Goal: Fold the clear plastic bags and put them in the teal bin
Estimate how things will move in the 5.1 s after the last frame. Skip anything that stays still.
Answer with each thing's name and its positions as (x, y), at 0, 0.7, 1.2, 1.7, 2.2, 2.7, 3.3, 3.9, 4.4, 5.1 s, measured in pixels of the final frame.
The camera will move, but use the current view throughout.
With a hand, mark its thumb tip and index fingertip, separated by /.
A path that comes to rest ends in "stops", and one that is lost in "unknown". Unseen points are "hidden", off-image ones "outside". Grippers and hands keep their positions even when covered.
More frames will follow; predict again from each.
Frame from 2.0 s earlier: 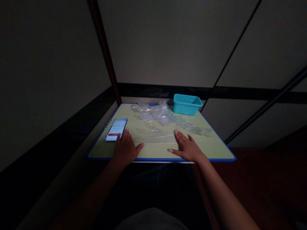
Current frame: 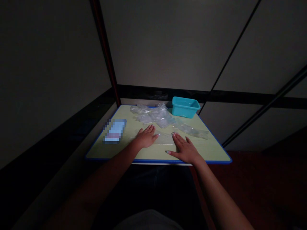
left hand: (158, 135)/(156, 128) (152, 133)/(150, 125) unknown

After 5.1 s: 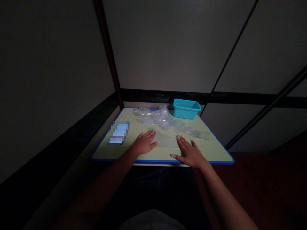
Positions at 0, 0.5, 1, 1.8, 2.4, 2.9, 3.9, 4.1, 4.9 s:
left hand: (158, 142)/(157, 133) (154, 142)/(151, 131) (152, 141)/(148, 130) (155, 133)/(154, 133) (158, 148)/(158, 137) stops

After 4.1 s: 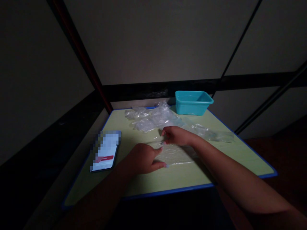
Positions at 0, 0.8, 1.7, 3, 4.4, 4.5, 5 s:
clear plastic bag: (174, 154) (174, 154) (172, 155) (168, 158) (168, 159) (168, 159) (165, 159)
left hand: (164, 166)/(162, 150) (165, 166)/(163, 149) (162, 163)/(157, 154) (158, 165)/(154, 160) (157, 161)/(160, 142) (159, 163)/(162, 143) (158, 164)/(159, 145)
right hand: (164, 144)/(161, 137) (161, 146)/(160, 139) (165, 146)/(162, 145) (164, 153)/(161, 153) (165, 154)/(157, 156) (165, 154)/(157, 156) (168, 161)/(155, 158)

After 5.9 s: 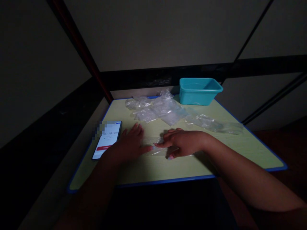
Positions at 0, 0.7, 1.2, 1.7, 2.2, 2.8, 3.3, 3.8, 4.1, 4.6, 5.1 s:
left hand: (153, 148)/(147, 130) (156, 148)/(159, 144) (151, 144)/(151, 139) (150, 131)/(152, 124) (167, 148)/(167, 135) (165, 150)/(160, 132) (157, 148)/(150, 128) (159, 152)/(154, 128) (161, 153)/(158, 128) (162, 157)/(162, 131) (162, 157)/(163, 139)

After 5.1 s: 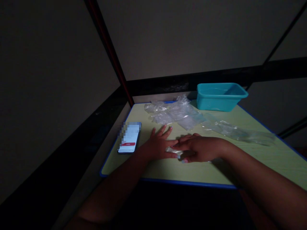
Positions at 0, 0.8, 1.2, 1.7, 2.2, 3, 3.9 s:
clear plastic bag: (176, 151) (180, 151) (186, 151) (182, 146) (190, 148) stops
left hand: (178, 159)/(179, 142) (177, 159)/(176, 135) (177, 159)/(176, 135) unknown
right hand: (184, 162)/(171, 151) (186, 160)/(172, 146) (184, 144)/(175, 134) (183, 153)/(185, 136) (175, 155)/(176, 140) (173, 158)/(174, 143) (175, 156)/(178, 139)

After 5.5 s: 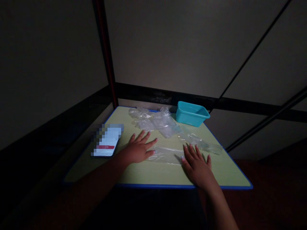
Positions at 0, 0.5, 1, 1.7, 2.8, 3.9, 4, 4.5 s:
right hand: (183, 158)/(184, 146) (186, 157)/(189, 146) (163, 167)/(163, 149) (164, 163)/(166, 147) (184, 161)/(180, 152) (185, 160)/(182, 151) (186, 160)/(183, 152) (171, 163)/(171, 147)

